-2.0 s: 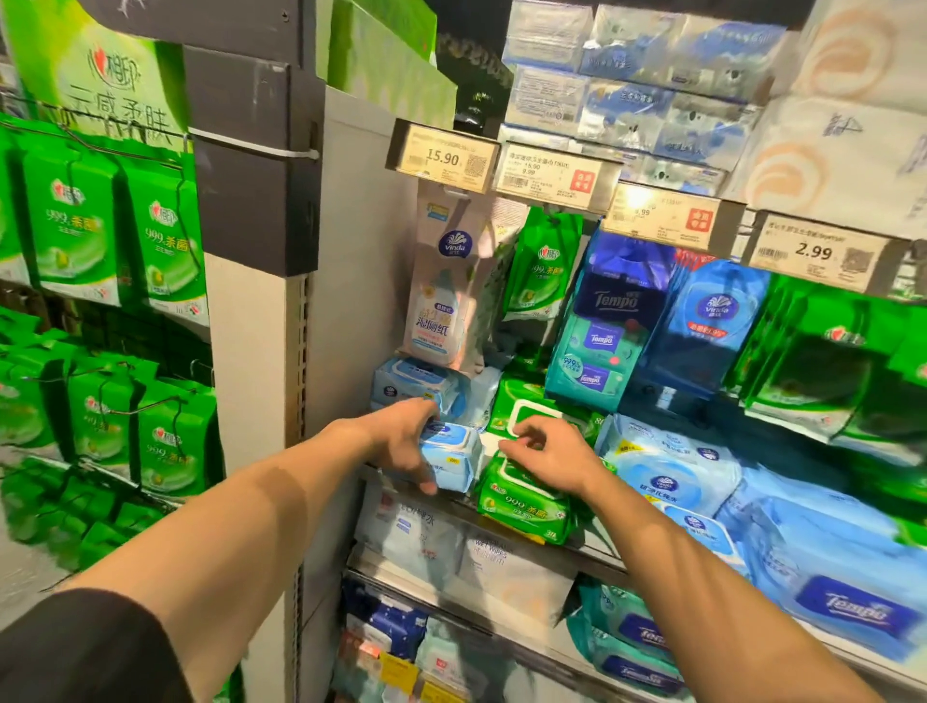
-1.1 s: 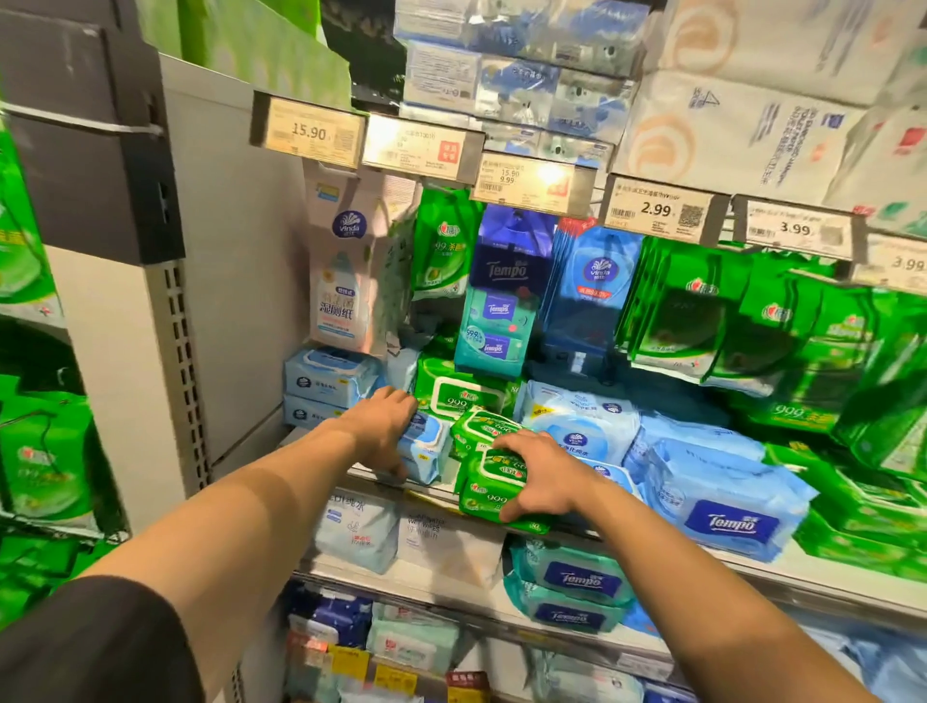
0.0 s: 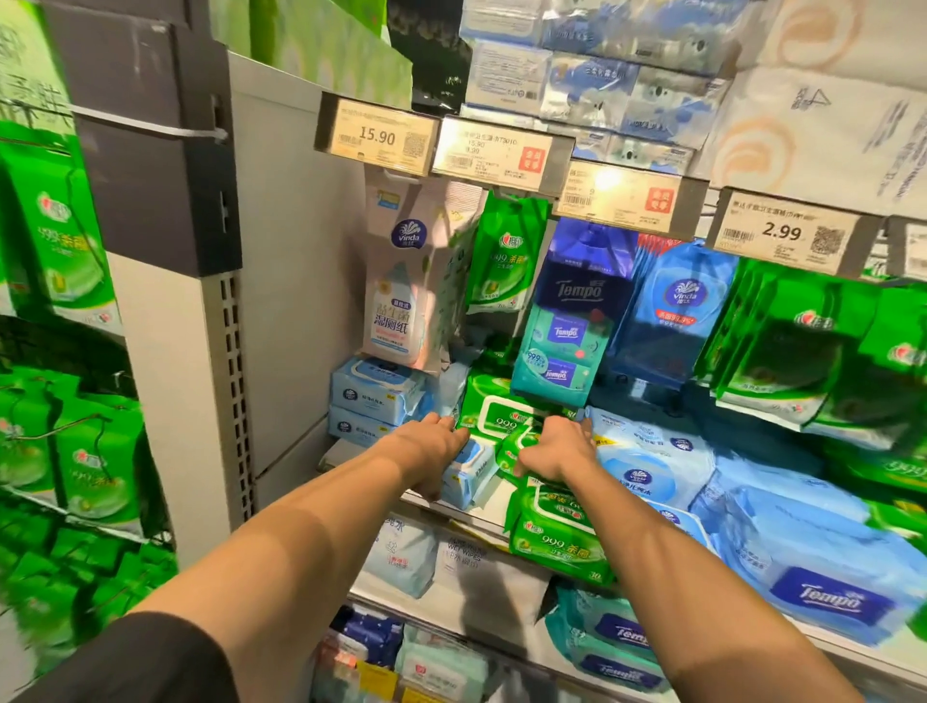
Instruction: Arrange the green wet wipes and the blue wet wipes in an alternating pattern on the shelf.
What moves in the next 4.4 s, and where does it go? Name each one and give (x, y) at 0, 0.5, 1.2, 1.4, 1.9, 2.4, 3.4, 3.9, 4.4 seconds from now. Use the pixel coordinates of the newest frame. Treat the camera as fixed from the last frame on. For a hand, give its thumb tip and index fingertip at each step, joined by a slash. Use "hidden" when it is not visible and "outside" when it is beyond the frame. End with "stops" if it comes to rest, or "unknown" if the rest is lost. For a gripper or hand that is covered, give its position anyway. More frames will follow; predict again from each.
small light-blue wipes pack with flip lid: (465, 470) (463, 462) (473, 450) (476, 452) (459, 449) stops
green wipes pack with flip lid: (559, 530) (559, 530) (559, 530) (559, 530) (562, 535) (480, 493) (464, 488) stops
green wipes pack with flip lid: (520, 454) (547, 444) (624, 466) (655, 495) (652, 497) (575, 479) (558, 520) stops
small light-blue wipes pack with flip lid: (678, 526) (678, 526) (678, 526) (678, 526) (678, 526) (678, 526) (670, 555) (665, 556) (531, 474)
left hand: (436, 494)/(465, 424) (434, 485)/(453, 423) (438, 465)/(457, 425) (441, 460)/(463, 426) (575, 563)/(576, 489) (478, 514)/(494, 455) (474, 496)/(479, 437) (452, 509)/(462, 440) (424, 498)/(425, 429)
right hand: (511, 470)/(540, 452) (525, 445)/(568, 422) (612, 489)/(627, 424) (643, 509)/(648, 451) (641, 529)/(649, 461) (563, 517)/(571, 435) (663, 563)/(649, 480) (637, 577)/(633, 486) (513, 493)/(515, 413)

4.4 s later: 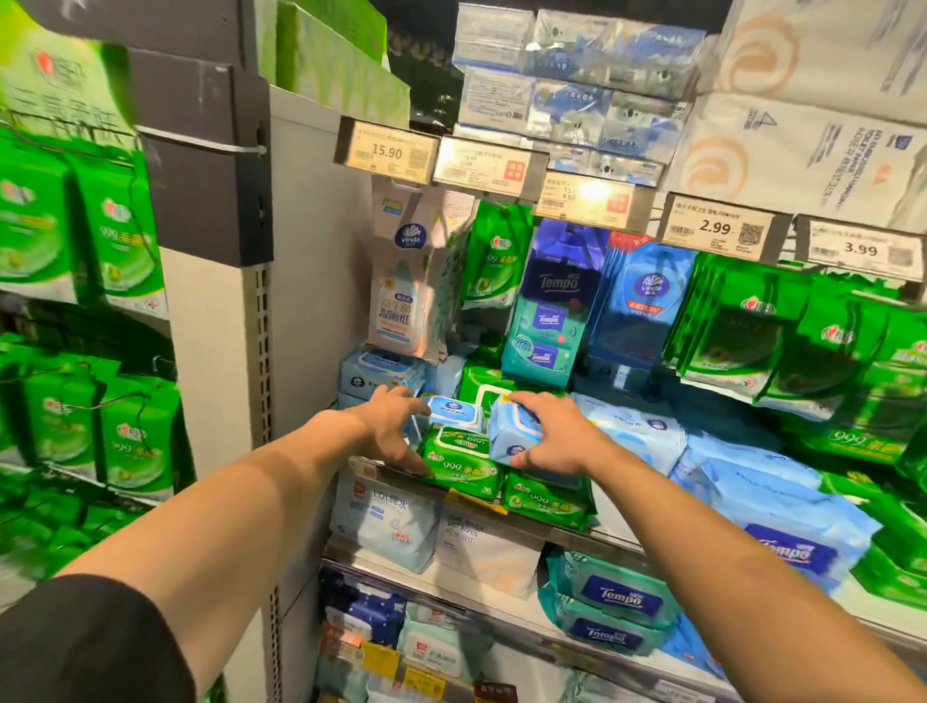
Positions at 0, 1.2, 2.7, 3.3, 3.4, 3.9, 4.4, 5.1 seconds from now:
small light-blue wipes pack with flip lid: (449, 416) (411, 419) (447, 433) stops
green wipes pack with flip lid: (463, 462) (463, 461) (520, 473) (550, 481) (553, 482) (573, 477) (690, 514) (869, 545)
green wipes pack with flip lid: (549, 497) hidden (603, 502) (628, 510) (626, 509) (653, 507) (805, 580) outside
small light-blue wipes pack with flip lid: (524, 433) (434, 392) (456, 398) stops
left hand: (430, 468)/(430, 411) (421, 460)/(426, 404) (536, 494)/(549, 458) (571, 506)/(592, 465) (573, 504)/(594, 463) (604, 498)/(616, 465) (713, 530)/(703, 485) (882, 573)/(876, 524)
right hand: (510, 463)/(512, 395) (438, 414)/(441, 382) (604, 536)/(600, 457) (627, 540)/(635, 464) (629, 540)/(636, 465) (663, 535)/(653, 457) (809, 619)/(778, 516) outside

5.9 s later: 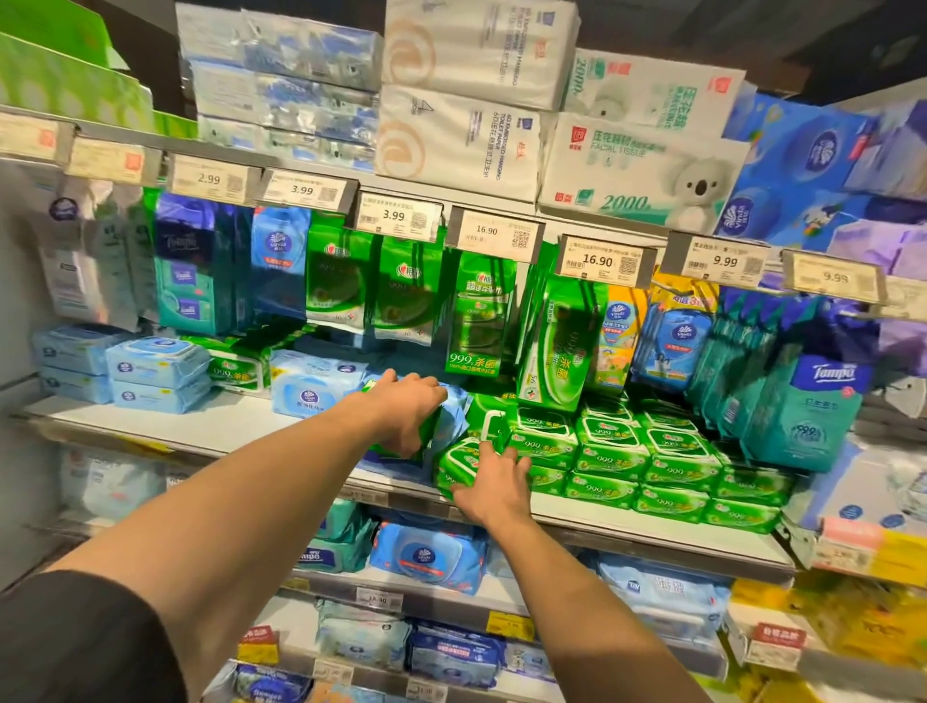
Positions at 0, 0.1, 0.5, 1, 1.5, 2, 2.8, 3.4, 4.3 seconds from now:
green wipes pack with flip lid: (407, 422) (401, 418) (390, 416) (387, 411) (397, 407) (400, 405) (398, 409) (406, 410) (455, 396)
green wipes pack with flip lid: (466, 468) (437, 469) (443, 472) (431, 465) (462, 466) (461, 461) (462, 448) (454, 450) (449, 461)
large blue Tempo wipes pack: (416, 452) (416, 452) (416, 452) (416, 452) (416, 452) (416, 452) (416, 452) (416, 452) (372, 436)
left hand: (410, 437)/(435, 401) (407, 438)/(431, 402) (395, 440)/(419, 402) (392, 432)/(420, 393) (402, 430)/(425, 389) (405, 428)/(428, 389) (399, 436)/(428, 393) (409, 443)/(437, 382) (345, 448)/(339, 376)
right hand: (453, 484)/(484, 447) (430, 484)/(460, 451) (435, 482)/(461, 447) (439, 485)/(444, 433) (446, 470)/(490, 441) (435, 477)/(475, 453) (440, 463)/(473, 446) (407, 471)/(457, 394) (449, 432)/(468, 380)

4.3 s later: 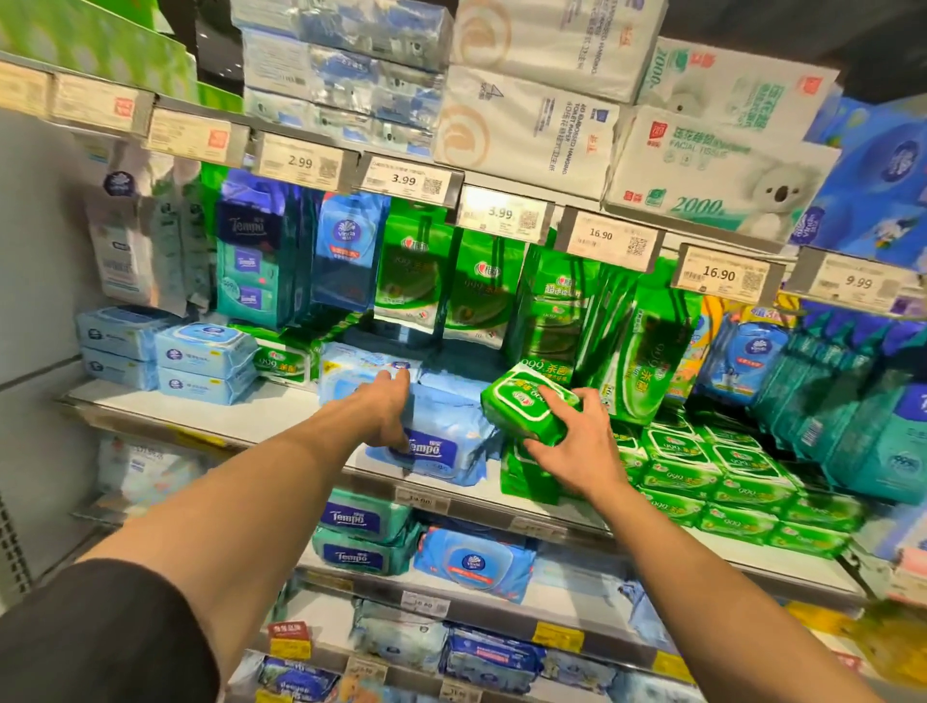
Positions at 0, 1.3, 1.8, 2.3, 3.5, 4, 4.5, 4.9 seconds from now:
green wipes pack with flip lid: (530, 404) (563, 431) (559, 421) (549, 429) stops
large blue Tempo wipes pack: (432, 439) (458, 444) (459, 444) (451, 443) (463, 443) (466, 443) (463, 443) (452, 439)
left hand: (412, 453)/(401, 375) (458, 447)/(436, 405) (456, 441)/(428, 420) (445, 438)/(419, 407) (463, 455)/(436, 412) (464, 455)/(440, 404) (449, 455)/(435, 409) (361, 430)/(357, 392)
right hand: (524, 443)/(542, 389) (546, 455)/(590, 435) (528, 432)/(578, 412) (513, 450)/(560, 418) (504, 460)/(549, 428) (504, 456)/(547, 421) (504, 458)/(554, 415) (448, 454)/(478, 385)

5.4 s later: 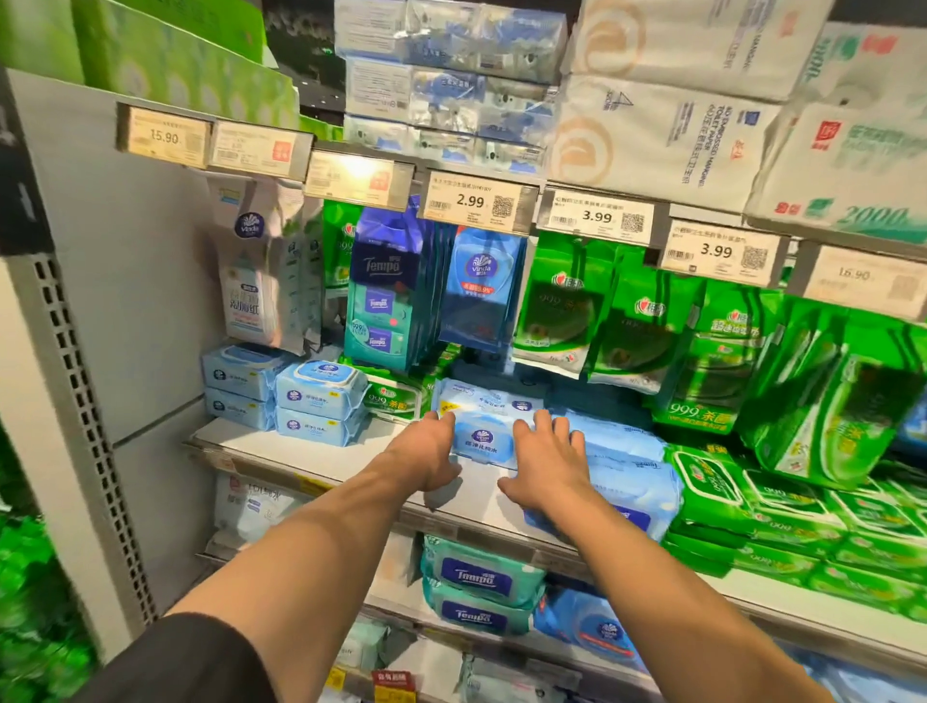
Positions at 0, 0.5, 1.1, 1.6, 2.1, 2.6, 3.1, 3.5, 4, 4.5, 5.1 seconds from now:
small light-blue wipes pack with flip lid: (320, 387) (320, 387) (320, 387) (320, 387) (320, 387) (320, 387) (321, 389) (335, 390) (340, 395) stops
left hand: (459, 463)/(447, 420) (461, 451)/(451, 389) (499, 438)/(467, 391) (496, 431)/(468, 388) (487, 452)/(440, 392) (395, 458)/(365, 426) (264, 417)/(255, 395) (286, 401)/(289, 375) (304, 391)/(320, 384) (295, 391)/(319, 380) (294, 412)/(317, 380)
right hand: (500, 475)/(517, 432) (493, 441)/(501, 398) (502, 450)/(544, 394) (500, 444)/(551, 408) (505, 457)/(548, 421) (453, 477)/(485, 428) (325, 440)/(372, 389) (309, 444)/(340, 426) (317, 433)/(322, 434) (309, 432)/(325, 437) (301, 428)/(338, 422)

